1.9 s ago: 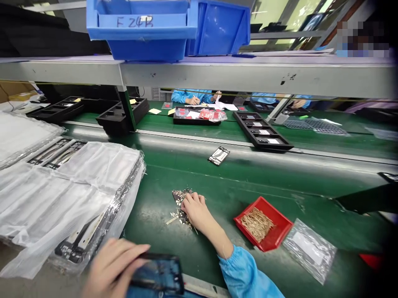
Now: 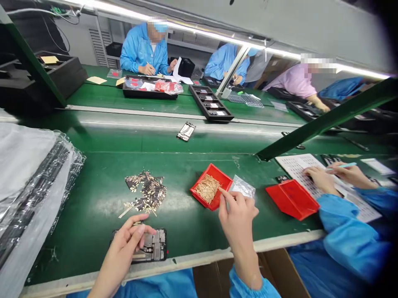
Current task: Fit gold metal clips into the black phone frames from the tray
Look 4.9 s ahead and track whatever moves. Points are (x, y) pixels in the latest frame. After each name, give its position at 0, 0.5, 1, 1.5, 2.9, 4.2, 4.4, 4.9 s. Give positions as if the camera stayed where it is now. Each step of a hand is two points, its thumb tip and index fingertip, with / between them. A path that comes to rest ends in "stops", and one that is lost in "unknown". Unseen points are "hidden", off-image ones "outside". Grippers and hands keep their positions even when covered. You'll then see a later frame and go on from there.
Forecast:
left hand: (147, 223)/(149, 220) (153, 237)/(154, 255) (154, 235)/(159, 236) (154, 241)/(156, 223) (133, 260)/(141, 227) (135, 261)/(138, 224) (136, 263)/(140, 222) (139, 260)/(139, 224)
right hand: (222, 199)/(217, 195) (161, 232)/(151, 229) (202, 198)/(199, 193) (160, 232)/(153, 233) (158, 228)/(157, 235) (154, 230)/(155, 232) (156, 225)/(156, 235) (157, 227)/(153, 229)

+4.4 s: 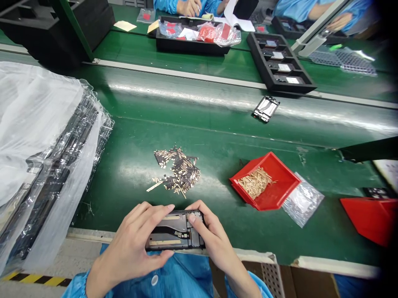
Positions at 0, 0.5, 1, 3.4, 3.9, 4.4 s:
black phone frame: (174, 230) (173, 230) (171, 221) (252, 108) stops
black phone frame: hidden hidden hidden outside outside (143, 253)
left hand: (164, 241)/(173, 206) (169, 242)/(171, 208) (158, 216)/(158, 216) outside unknown
right hand: (190, 212)/(187, 220) (189, 213)/(186, 216) (191, 220)/(186, 223) (196, 134)/(196, 129) (205, 155)/(200, 158) (193, 195)/(190, 202)

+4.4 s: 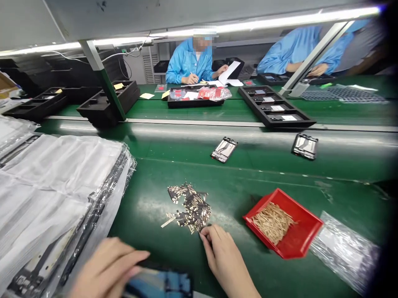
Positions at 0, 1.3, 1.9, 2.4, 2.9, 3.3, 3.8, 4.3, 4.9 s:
black phone frame: (159, 283) (182, 260) (182, 260) (182, 260) (182, 260) (183, 260) (186, 265) (185, 264) (187, 267)
left hand: (137, 258)/(142, 246) (192, 270)/(194, 237) (203, 258)/(202, 286) (201, 264)/(204, 267) (196, 263)/(197, 246) (187, 265)/(191, 235) (181, 278)/(186, 240) (182, 278)/(186, 240) (180, 274)/(175, 264)
right hand: (204, 233)/(203, 242) (188, 256)/(186, 268) (236, 254)/(223, 245) (254, 240)/(246, 236) (203, 263)/(196, 262) (203, 256)/(204, 266) (202, 249)/(201, 258) (202, 252)/(200, 257) (201, 258)/(197, 254)

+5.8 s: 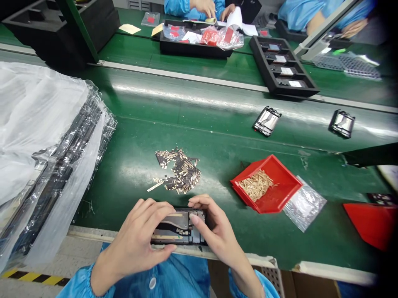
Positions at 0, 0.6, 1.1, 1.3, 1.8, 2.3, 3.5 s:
black phone frame: (177, 227) (178, 213) (176, 214) (175, 217) (179, 219) (176, 223) (161, 233)
left hand: (170, 237)/(175, 215) (163, 210)/(168, 217) (161, 210)/(166, 224) (162, 213)/(164, 230) (160, 219)/(173, 222) (161, 219)/(170, 221) (152, 218)/(163, 219)
right hand: (193, 213)/(189, 204) (193, 209)/(188, 213) (190, 212)/(187, 216) (189, 214)/(188, 217) (188, 221)/(185, 218) (189, 219)/(185, 218) (172, 226)/(166, 219)

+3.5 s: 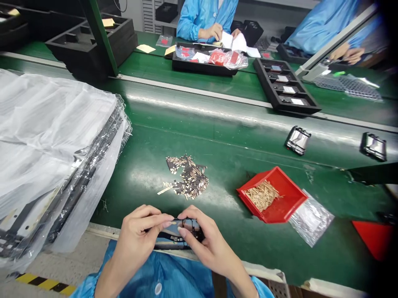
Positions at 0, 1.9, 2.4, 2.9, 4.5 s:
black phone frame: (174, 233) (281, 131) stops
black phone frame: hidden outside outside (159, 239) hidden
left hand: (164, 219)/(175, 221) outside outside (142, 240)/(150, 222) unknown

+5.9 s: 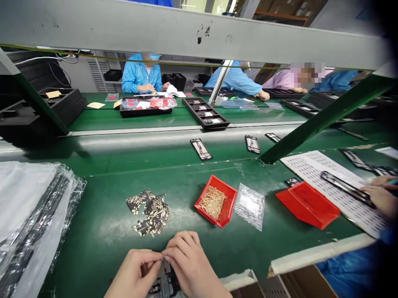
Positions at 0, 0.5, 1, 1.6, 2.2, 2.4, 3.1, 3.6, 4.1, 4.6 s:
black phone frame: (162, 283) (162, 283) (139, 285) (139, 283) (138, 283) (137, 284) (140, 277) (144, 276) (143, 268) (144, 262)
left hand: (165, 259)/(163, 275) (163, 264)/(162, 240) outside/(142, 260) outside/(141, 261) outside/(141, 262) outside/(142, 270) outside/(142, 272) outside/(143, 248) (147, 282)/(148, 249) (134, 270)/(132, 286)
right hand: (170, 251)/(164, 256) (179, 249)/(171, 244) (161, 261)/(159, 269) (160, 262)/(159, 271) (158, 263)/(158, 270) (158, 265)/(155, 264) (158, 258)/(163, 268) (163, 253)/(166, 263) (165, 253)/(160, 258) (164, 260)/(164, 262)

